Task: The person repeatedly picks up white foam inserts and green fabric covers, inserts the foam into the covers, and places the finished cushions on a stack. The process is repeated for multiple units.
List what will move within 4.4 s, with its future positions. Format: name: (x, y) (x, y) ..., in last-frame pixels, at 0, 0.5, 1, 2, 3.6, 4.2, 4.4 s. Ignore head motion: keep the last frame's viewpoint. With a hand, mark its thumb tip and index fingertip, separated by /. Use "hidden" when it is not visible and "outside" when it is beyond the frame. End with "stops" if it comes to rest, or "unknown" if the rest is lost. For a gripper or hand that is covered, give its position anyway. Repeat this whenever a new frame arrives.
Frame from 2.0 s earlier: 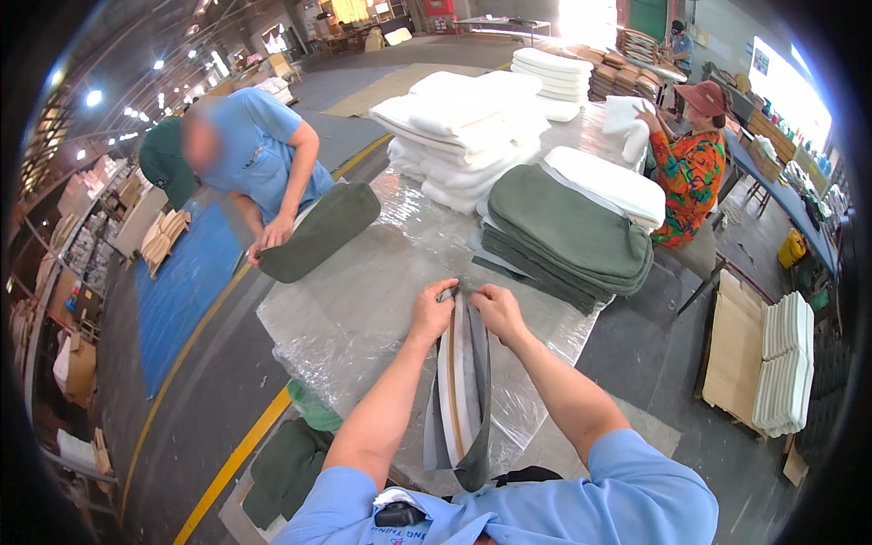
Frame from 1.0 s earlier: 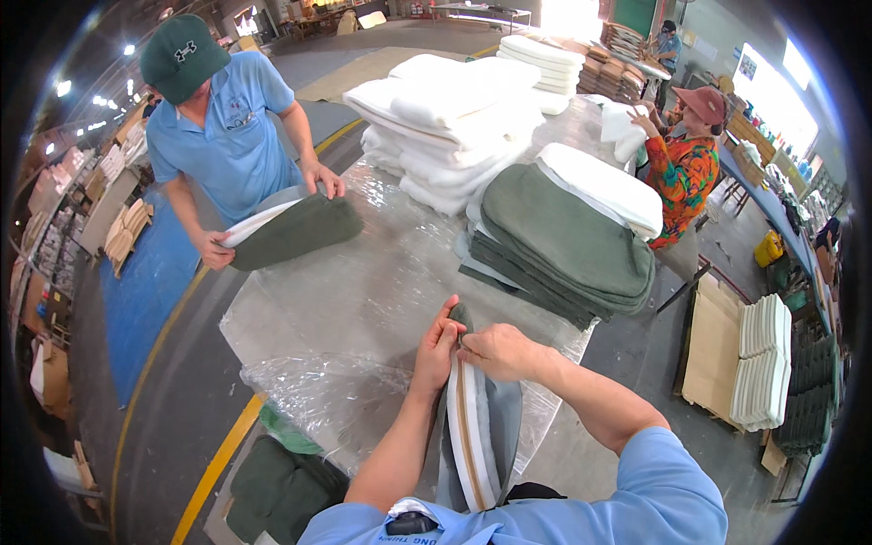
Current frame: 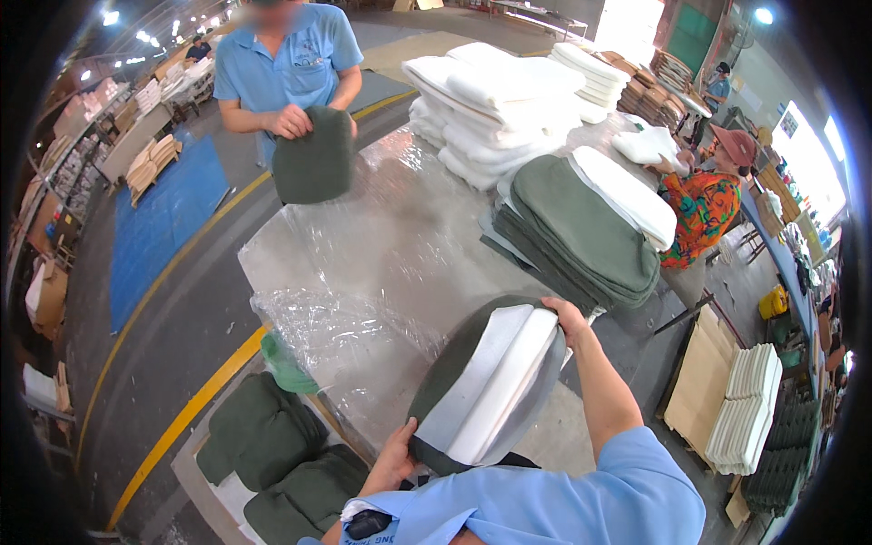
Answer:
green covered cushion: (488, 384) (459, 390) (453, 394) (375, 455) (332, 531) (327, 520) (327, 520)
left hand: (413, 420)/(415, 419) (393, 442)/(379, 414) (397, 439)/(379, 412) (361, 536)/(357, 522) outside outside outside
right hand: (535, 298)/(527, 299) (555, 307)/(525, 320) (556, 311)/(532, 323) (387, 384)/(377, 359) (347, 530)/(350, 509) outside unknown

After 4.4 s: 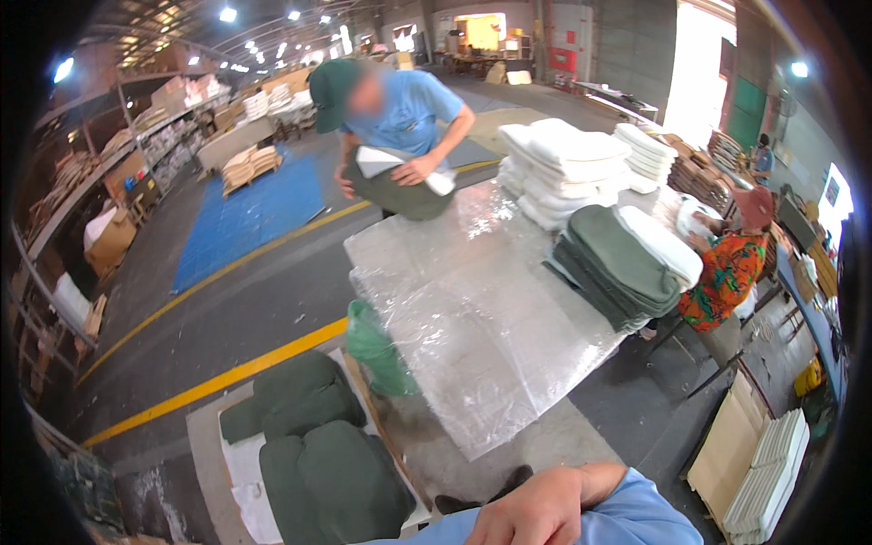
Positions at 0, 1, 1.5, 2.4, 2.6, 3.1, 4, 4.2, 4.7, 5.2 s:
white foam insert: (661, 241) (661, 241) (661, 241) (657, 243) (658, 236) (678, 215) (534, 345) (524, 347) (511, 351) (510, 355)
left hand: (395, 526)/(387, 526) (530, 463)/(520, 465) (551, 421)/(538, 424) (575, 345)/(565, 352) (580, 353)/(571, 361) (574, 336)/(566, 342) (455, 366)/(438, 376) (433, 392)/(436, 393) (437, 398)/(445, 391) (422, 406)/(435, 409)
right hand: outside (769, 426)/(756, 434) (756, 346)/(741, 353) (691, 277)/(689, 286) (691, 259)/(685, 266) (709, 244)/(707, 242) (609, 335)/(593, 329) (598, 336)/(581, 333) (580, 329)/(565, 329) (575, 339)/(568, 338)

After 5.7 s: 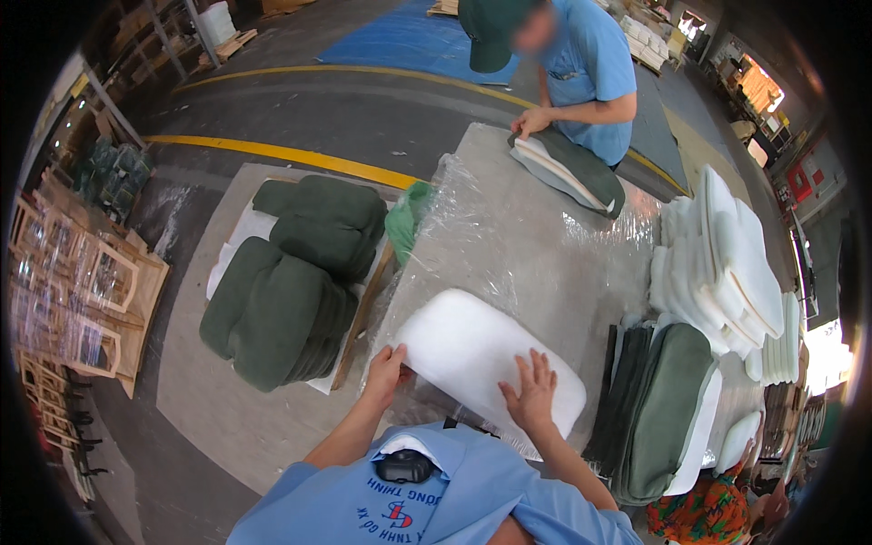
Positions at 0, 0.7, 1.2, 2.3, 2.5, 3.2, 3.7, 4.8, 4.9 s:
white foam insert: (488, 362) (485, 363) (482, 364) (493, 365) (494, 370) (501, 377) (512, 373) (491, 414) (485, 415)
left hand: (403, 343)/(407, 354) (396, 335)/(398, 342) (388, 331)/(405, 347) (408, 311)/(401, 313) (412, 299)/(416, 312) (403, 309)/(402, 319) (454, 274)/(450, 284) (443, 423)/(480, 399) (436, 422)/(476, 402)
right hand: (503, 386)/(520, 358) (494, 386)/(506, 358) (496, 386)/(508, 358) (485, 381)/(498, 353) (487, 381)/(500, 354) (576, 431)/(560, 428) (604, 402)/(586, 399) (586, 468)/(565, 444) (576, 466)/(554, 443)

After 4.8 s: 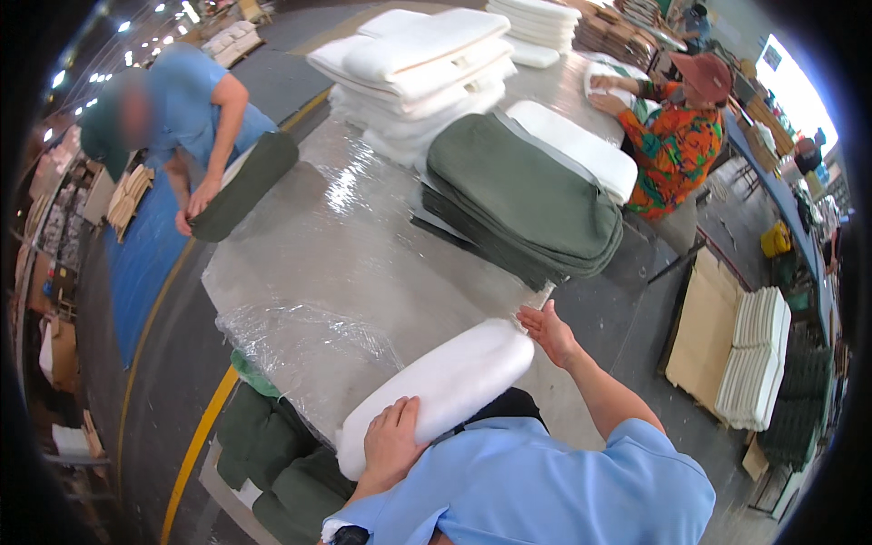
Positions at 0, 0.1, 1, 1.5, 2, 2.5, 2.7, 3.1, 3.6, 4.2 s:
white foam insert: (436, 391) (440, 392) (439, 400) (435, 393) (435, 393) (435, 395) (436, 397) (432, 400) (431, 395) (424, 412)
green fabric cover: (523, 188) (523, 188) (523, 188) (523, 188) (523, 188) (523, 185) (527, 185) (495, 207) (439, 249) (320, 319)
left hand: (427, 438)/(414, 398) (425, 443)/(417, 403) (420, 445)/(420, 410) (416, 443)/(417, 406) (421, 442)/(422, 403) (431, 438)/(429, 401) (436, 437)/(432, 401) (433, 438)/(429, 399) (428, 433)/(423, 393) (415, 436)/(418, 405)
right hand: (549, 296)/(518, 306) (543, 306)/(511, 318) (460, 342)/(451, 341) (450, 295)/(440, 282) (465, 203)/(471, 186) (470, 191)/(477, 195) (482, 178)/(483, 180) (493, 199)/(494, 188) (420, 263)/(407, 253) (384, 232)/(365, 217)

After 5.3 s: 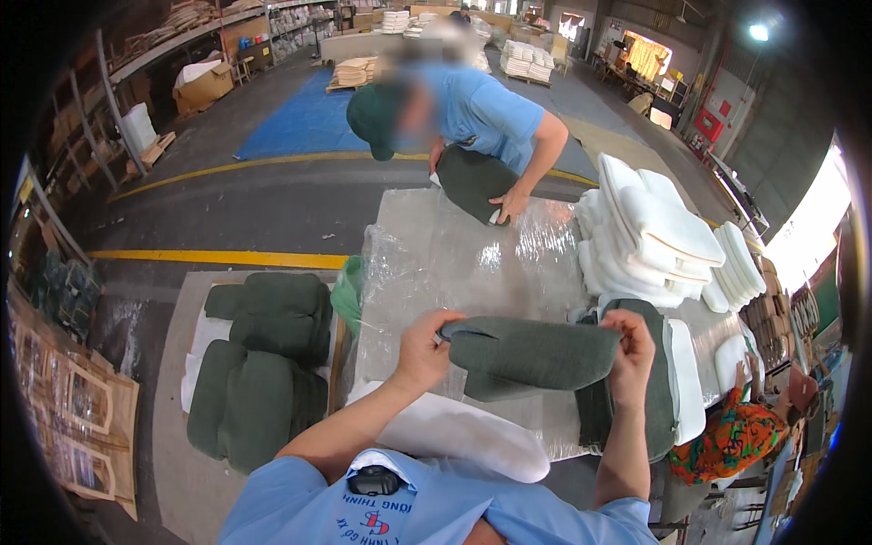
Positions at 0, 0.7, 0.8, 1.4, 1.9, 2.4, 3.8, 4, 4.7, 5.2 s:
green fabric cover: (529, 354) (506, 338) (512, 338) (530, 352) (532, 361) (521, 372) (493, 435) (484, 434) (455, 442) (424, 432)
left hand: (459, 336)/(458, 314) (423, 345)/(436, 343) (434, 347)/(457, 338) (456, 337)/(475, 332) (468, 336)/(509, 343) (449, 326)/(470, 321) (455, 423)/(472, 418) (445, 422)/(455, 420) (409, 431)/(426, 432) (385, 423)/(397, 416)
right hand: (606, 333)/(607, 319) (567, 336)/(564, 338) (564, 338)/(561, 339) (596, 362)/(591, 360) (588, 347)/(584, 349) (560, 385)/(560, 381) (466, 398)/(460, 393) (466, 390)/(456, 384) (435, 429)/(434, 422) (396, 403)/(405, 409)

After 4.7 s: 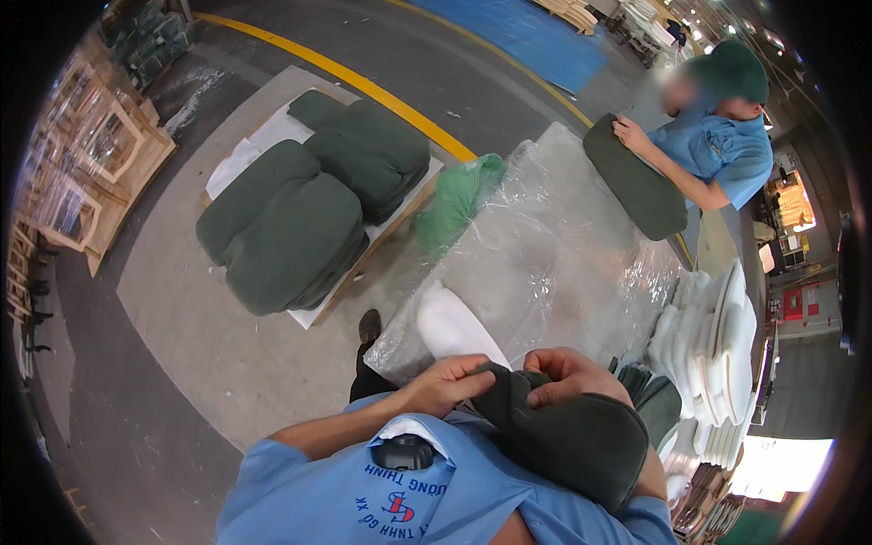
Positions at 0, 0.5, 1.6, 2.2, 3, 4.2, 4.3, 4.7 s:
white foam insert: (461, 338) (461, 338) hidden (457, 421) (467, 405) (527, 464) stops
green fabric cover: (564, 436) (546, 411) (481, 347) (466, 360) (464, 313) (477, 338) (468, 340) (465, 351)
left hand: (493, 381)/(504, 390) (466, 352)/(480, 352) (430, 312)/(425, 279) (425, 303)/(437, 292) (422, 284)/(434, 273) (417, 280)/(421, 282) (415, 276)/(419, 278) (447, 231)/(451, 233)
right hand: (530, 400)/(528, 390) (505, 347)/(506, 357) (496, 293)/(493, 280) (512, 466)/(558, 434) (479, 444)/(506, 435) (517, 451)/(520, 453) (507, 453)/(512, 455) (496, 461)/(504, 461)

